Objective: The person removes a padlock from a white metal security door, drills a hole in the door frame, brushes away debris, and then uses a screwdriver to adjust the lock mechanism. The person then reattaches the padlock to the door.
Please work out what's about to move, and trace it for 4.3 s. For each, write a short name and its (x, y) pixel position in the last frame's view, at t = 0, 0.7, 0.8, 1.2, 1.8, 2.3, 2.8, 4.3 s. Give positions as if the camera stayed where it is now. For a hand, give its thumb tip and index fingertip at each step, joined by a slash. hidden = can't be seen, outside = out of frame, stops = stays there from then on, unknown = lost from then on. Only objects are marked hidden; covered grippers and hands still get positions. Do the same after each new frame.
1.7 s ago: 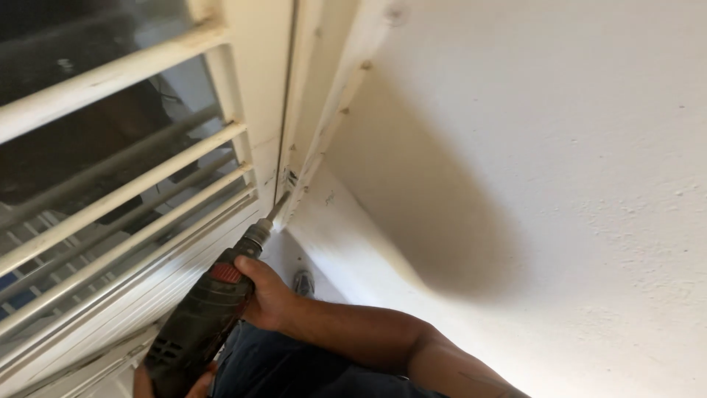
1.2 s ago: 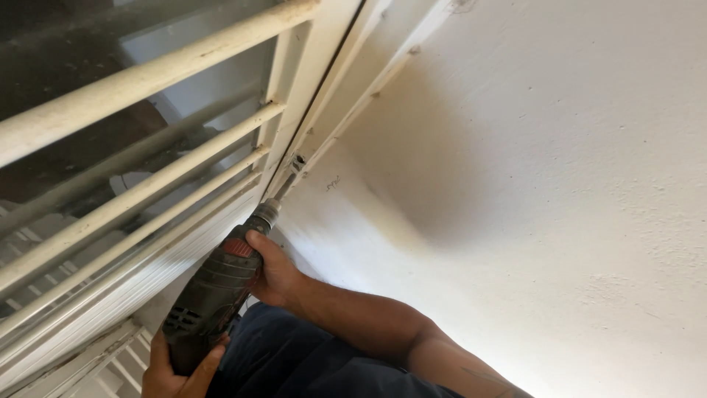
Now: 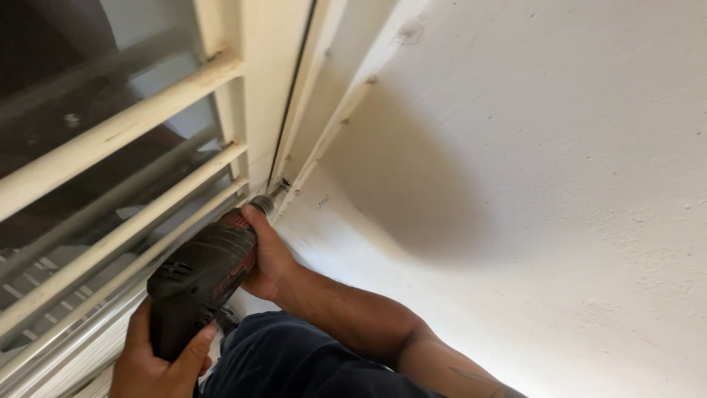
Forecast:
black and red electric drill: (204, 269) (207, 250) (212, 252) (231, 261) (255, 287) (257, 289) (260, 288) (209, 268)
left hand: (208, 329)/(167, 292) (212, 310)/(170, 267) (217, 309)/(169, 269) (242, 325)/(183, 279) (266, 357)/(207, 307) (263, 359)/(211, 306) (268, 360)/(214, 309) (212, 333)/(166, 290)
right hand: (244, 207)/(221, 229) (252, 190)/(219, 217) (253, 189)/(235, 215) (268, 197)/(245, 220) (286, 228)/(243, 244) (286, 231)/(246, 243) (288, 230)/(246, 245) (254, 203)/(222, 231)

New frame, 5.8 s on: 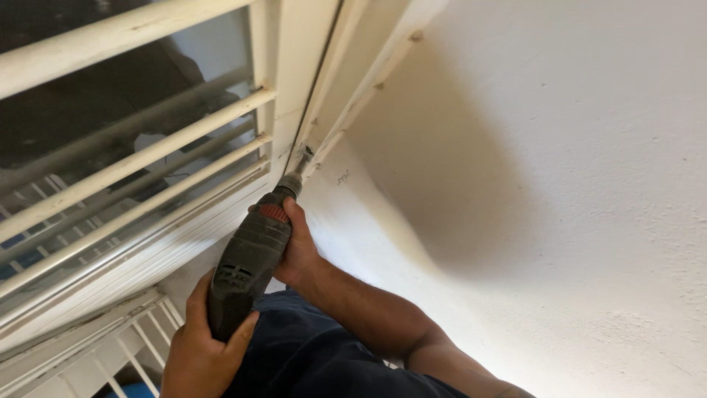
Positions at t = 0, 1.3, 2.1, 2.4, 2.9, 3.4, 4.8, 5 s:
black and red electric drill: (252, 254) (262, 314) (337, 379) outside outside outside outside outside
left hand: (253, 316)/(208, 269) (254, 309)/(277, 282) (319, 382)/(314, 342) outside/(305, 378) outside outside outside outside
right hand: (287, 199)/(253, 213) (262, 313)/(257, 282) outside/(326, 338) outside/(339, 376) outside outside outside outside

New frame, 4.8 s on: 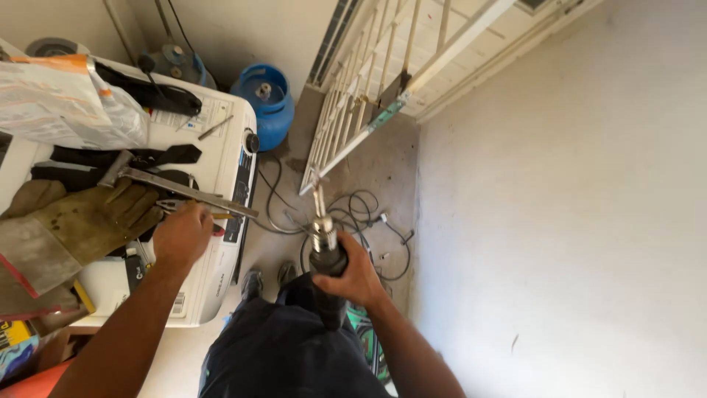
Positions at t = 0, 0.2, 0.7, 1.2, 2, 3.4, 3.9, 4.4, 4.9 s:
black and red electric drill: (328, 265) (313, 264) (205, 263) (146, 238) hidden hidden hidden hidden hidden
metal hammer: (177, 188) (177, 188) (177, 188) (168, 181) (374, 241) (557, 35) (563, 8) (561, 3) (566, 0)
left hand: (217, 219)/(208, 217) (241, 214)/(244, 211) (207, 265)/(201, 254) (129, 234)/(123, 226) unknown
right hand: (313, 283)/(326, 240) (296, 278)/(310, 235) (235, 222)/(243, 197) (218, 210)/(233, 199) (362, 258)/(369, 262) (533, 58)/(531, 66) (542, 29)/(539, 38) (545, 23)/(541, 32) (547, 21)/(542, 31)

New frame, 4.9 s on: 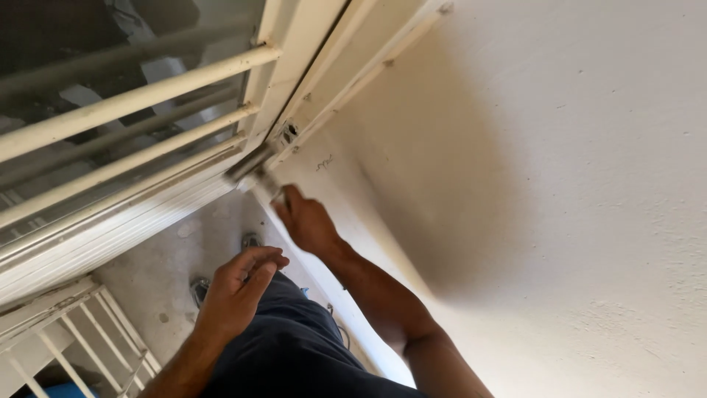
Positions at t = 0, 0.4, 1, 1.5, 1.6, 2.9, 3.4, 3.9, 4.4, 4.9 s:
metal hammer: (272, 188) (277, 183) (286, 175) (290, 170) (282, 183) (277, 184) (284, 179) (284, 176) (288, 174) (283, 178)
left hand: (272, 264)/(283, 252) (274, 270)/(286, 259) (271, 275)/(283, 263) (269, 277)/(281, 265) (270, 277)/(281, 265) (274, 278)/(285, 265) (270, 278)/(281, 265) (261, 296)/(274, 281) (257, 304)/(271, 288) (254, 309)/(269, 292)
right hand: (273, 203)/(282, 199) (277, 198)/(285, 197) (282, 197)/(291, 194) (290, 189)/(296, 189) (289, 194)/(293, 192) (280, 198)/(287, 194) (280, 200)/(285, 197) (284, 190)/(290, 193) stops

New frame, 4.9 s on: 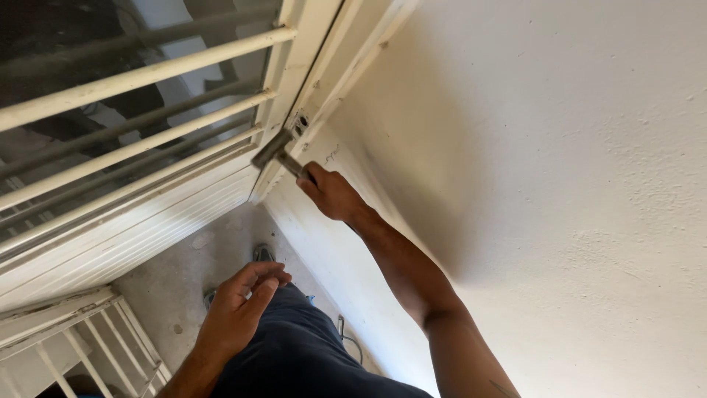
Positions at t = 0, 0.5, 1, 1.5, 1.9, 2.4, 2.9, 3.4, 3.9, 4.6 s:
metal hammer: (294, 167) (289, 253) (298, 393) outside outside outside outside outside hidden hidden
white barred metal security door: (94, 354) (94, 354) (94, 354) (94, 354) (94, 354) (94, 354) outside outside outside outside
left hand: (272, 280)/(285, 266) (245, 297)/(254, 288) (284, 382)/(267, 363) outside outside outside outside outside outside outside
right hand: (299, 176)/(304, 179) (293, 273)/(301, 256) outside/(300, 389) outside outside outside outside outside outside outside

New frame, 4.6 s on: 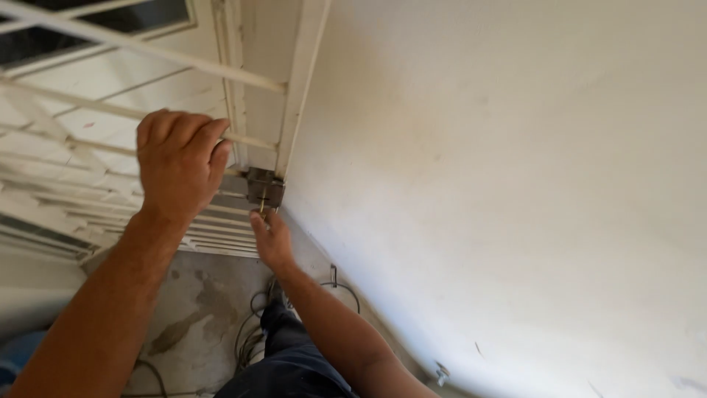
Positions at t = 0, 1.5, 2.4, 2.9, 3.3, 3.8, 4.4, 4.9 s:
white barred metal security door: (166, 166) (190, 65) (184, 54) (193, 36) (195, 38) (194, 50) (197, 50) (239, 52)
brass key: (262, 208) (272, 83) (257, 62) (260, 54) (258, 55) (257, 57) (262, 60) (290, 94)
left hand: (228, 139)/(226, 124) (241, 17)/outside outside outside outside outside outside (253, 25)/(239, 18)
right hand: (254, 216)/(256, 212) (266, 99)/(273, 95) (251, 76)/(259, 85) (256, 66)/(257, 80) (254, 72)/(253, 84) (251, 69)/(260, 85) (257, 73)/(256, 90) (286, 109)/(295, 97)

